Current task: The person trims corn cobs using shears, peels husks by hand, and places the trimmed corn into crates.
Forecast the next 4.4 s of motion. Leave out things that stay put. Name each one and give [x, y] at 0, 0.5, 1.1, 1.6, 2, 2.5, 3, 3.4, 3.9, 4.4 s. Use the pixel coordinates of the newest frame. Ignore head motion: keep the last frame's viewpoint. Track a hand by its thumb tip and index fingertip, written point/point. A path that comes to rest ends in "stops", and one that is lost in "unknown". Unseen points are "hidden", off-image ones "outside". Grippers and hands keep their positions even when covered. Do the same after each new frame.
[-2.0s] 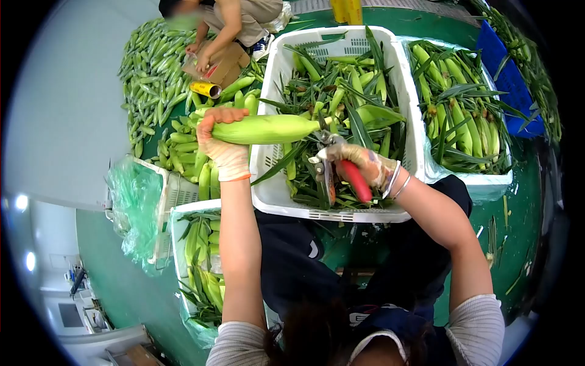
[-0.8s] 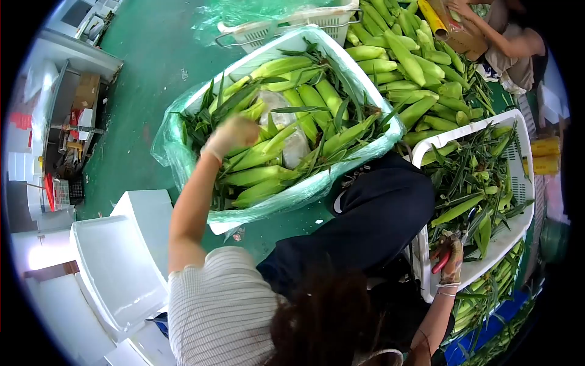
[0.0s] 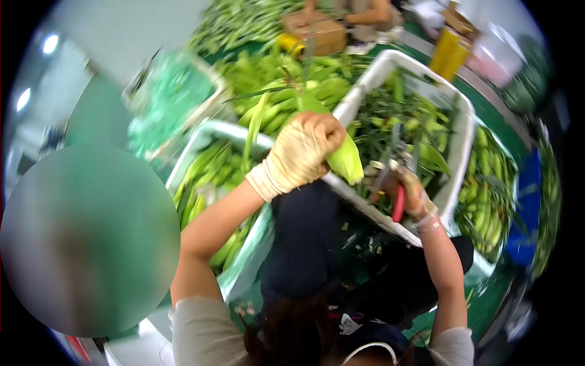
red-handled pruning shears: [395, 174] [415, 180] [415, 190] [400, 194] [401, 206] [404, 191] [416, 167] [436, 154] [426, 162] [450, 148]
corn cob with leafy husk: [327, 135] [408, 145] [323, 97] hidden hidden hidden hidden hidden hidden hidden
large corn cob in green husk: [193, 220] [193, 220] [193, 220] [193, 220] [195, 215] [188, 182] [456, 119] [408, 105] [397, 128] [420, 136]
left hand: [321, 166]/[340, 135] [423, 144]/[415, 121] [307, 108]/[312, 76] [160, 165]/[153, 161] [200, 221]/[187, 212] [203, 191]/[187, 176] [450, 146]/[444, 98] [410, 129]/[396, 107] [381, 146]/[381, 114] [403, 155]/[397, 122]
right hand: [398, 166]/[377, 169] [400, 188]/[408, 165] [404, 200]/[411, 177] [389, 201]/[393, 187] [392, 208]/[394, 195] [388, 200]/[396, 182] [408, 153]/[416, 136] [420, 160]/[427, 151] [416, 168]/[427, 155] [446, 138]/[440, 138]

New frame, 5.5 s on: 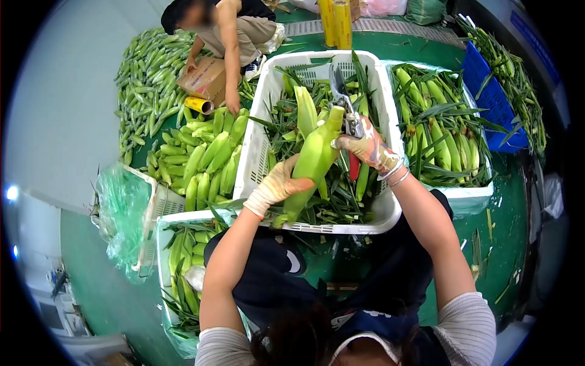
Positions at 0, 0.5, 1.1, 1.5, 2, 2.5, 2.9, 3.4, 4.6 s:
red-handled pruning shears: [350, 121] [349, 104] [366, 111] [356, 141] [337, 183] [332, 170] [339, 173] [341, 186] [323, 175]
large corn cob in green husk: [313, 163] [314, 151] [276, 132] [331, 160] [280, 149] [290, 171] [211, 125] [179, 179] hidden
left hand: [316, 186]/[312, 156] [326, 175]/[304, 137] [291, 145]/[285, 114] [324, 181]/[327, 163] [290, 144]/[275, 134] [301, 178]/[294, 154] [189, 124]/[193, 123] [173, 197]/[179, 195] [248, 183]/[260, 178]
right hand: [331, 142]/[328, 126] [330, 120]/[332, 107] [351, 117]/[362, 104] [347, 145]/[339, 147] [329, 197]/[340, 175] [323, 183]/[328, 178] [336, 183]/[337, 181] [334, 184]/[335, 189] [318, 195]/[319, 155]

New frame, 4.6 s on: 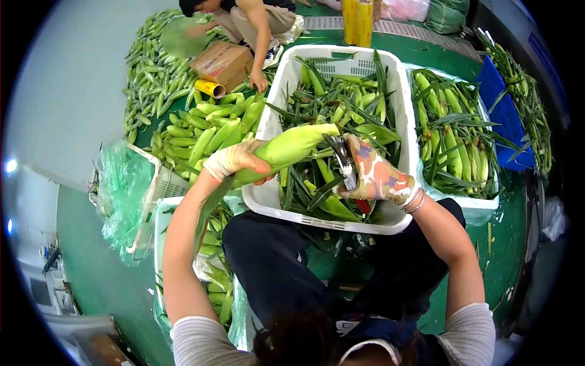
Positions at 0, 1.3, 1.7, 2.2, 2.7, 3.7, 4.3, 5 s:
red-handled pruning shears: [346, 168] [344, 172] [356, 167] [358, 169] [359, 180] [326, 169] [370, 168] [362, 161]
long corn cob in green husk: [279, 152] [303, 153] [293, 185] [216, 114] [203, 125] hidden hidden hidden
green corn cob with brown silk: hidden hidden hidden hidden hidden [279, 154] [305, 183] [246, 133]
left hand: [269, 169]/[280, 166] [317, 150]/[306, 136] [309, 181]/[319, 168] [195, 116]/[200, 114] [174, 210]/[175, 209] [294, 152]/[279, 127] [315, 183]/[339, 171] [224, 128]/[232, 115]
right hand: [340, 189]/[344, 147] [333, 191]/[337, 164] [354, 185]/[349, 173] [350, 185]/[350, 177] [354, 182]/[354, 179] [315, 193]/[331, 169] [366, 189]/[351, 161] [357, 179]/[371, 154]

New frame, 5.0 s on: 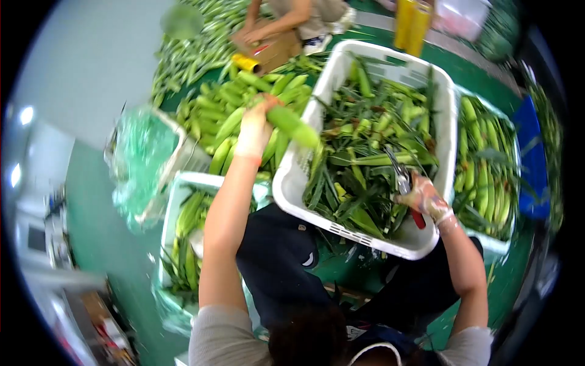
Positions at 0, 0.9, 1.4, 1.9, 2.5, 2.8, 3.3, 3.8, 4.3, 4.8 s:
red-handled pruning shears: [403, 181] [389, 201] [332, 206] [403, 183] [409, 185] [399, 168] [432, 186] [434, 194] [417, 190] [449, 181]
green corn cob with brown silk: [287, 123] [263, 110] hidden hidden hidden hidden hidden hidden hidden hidden
plump corn cob in green husk: hidden [195, 212] [257, 126] [349, 154] [346, 158] [355, 167] [370, 181] [367, 182] [372, 183] [375, 216]
left hand: [267, 116]/[279, 104] [189, 209]/[182, 205] [261, 147]/[249, 124] [358, 176]/[355, 143] [356, 179]/[366, 149] [357, 180]/[369, 151] [388, 210]/[392, 163] [400, 220]/[396, 165] [395, 206]/[394, 169] [393, 225]/[412, 182]
right hand: [395, 198]/[412, 175] [382, 210]/[388, 190] [325, 229]/[341, 186] [391, 202]/[401, 203] [392, 202]/[392, 186] [376, 178]/[378, 177] [400, 204]/[401, 190] [399, 219]/[402, 196] [393, 211]/[409, 177] [424, 207]/[422, 191]

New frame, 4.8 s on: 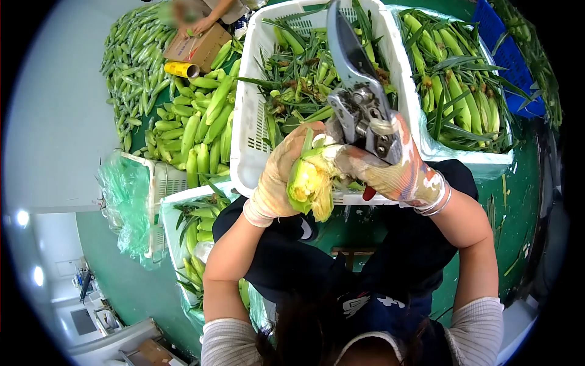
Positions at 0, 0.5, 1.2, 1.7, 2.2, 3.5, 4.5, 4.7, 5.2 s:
red-handled pruning shears: [366, 110] [350, 125] [309, 135] [352, 109] [266, 86] [370, 133] [307, 150] [327, 137] [361, 116]
plump corn cob in green husk: [311, 178] [293, 150] [241, 112] [259, 124] [238, 109] [201, 117] hidden hidden hidden
corn cob with long leaves: hidden hidden hidden hidden hidden [215, 224] [238, 123] [274, 109] [289, 107]
left hand: [331, 183]/[327, 128] [319, 148]/[314, 122] [190, 116]/[206, 106] [231, 109]/[227, 96] [225, 120]/[222, 87] [207, 224]/[201, 229] [225, 151]/[206, 125] [252, 141]/[243, 108] [263, 114]/[275, 83]
right hand: [339, 155]/[331, 136] [331, 170]/[319, 139] [288, 155]/[299, 141] [348, 82]/[343, 92] [258, 107]/[254, 84] [361, 147]/[366, 129] [304, 175]/[315, 131] [313, 162]/[328, 116] [350, 119]/[342, 125]

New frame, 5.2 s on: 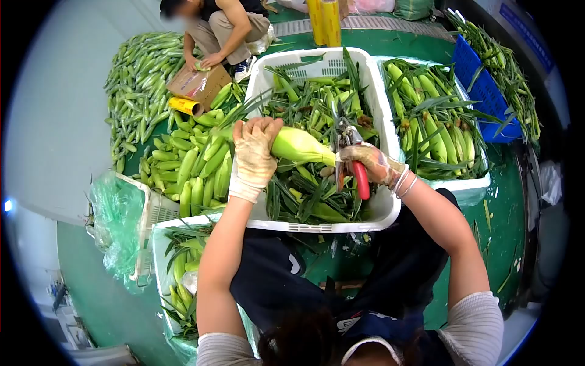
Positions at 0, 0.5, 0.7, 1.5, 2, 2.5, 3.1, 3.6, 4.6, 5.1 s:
red-handled pruning shears: [348, 151] [311, 177] [338, 149] [316, 151] [322, 174] [334, 183] [306, 207] [319, 160] [319, 138] [343, 150]
corn cob with long leaves: [288, 145] [273, 153] [259, 156] [276, 171] [209, 146] [198, 149] hidden hidden hidden hidden
corn cob in green husk: hidden hidden hidden hidden hidden hidden [155, 197] [272, 162] [277, 130] [237, 158]
left hand: [266, 148]/[281, 122] [260, 133]/[260, 126] [230, 126]/[250, 125] [290, 175]/[277, 151] [187, 138]/[193, 133] [160, 211]/[163, 209] [171, 205]/[158, 203] [283, 171]/[272, 143] [246, 128]/[256, 125] [209, 130]/[216, 130]
right hand: [340, 153]/[332, 159] [310, 190]/[314, 165] [328, 169]/[328, 151] [311, 170]/[307, 164] [314, 194]/[317, 181] [327, 194]/[327, 184] [305, 225]/[300, 191] [314, 187]/[313, 160] [313, 153]/[324, 122] [329, 146]/[331, 153]

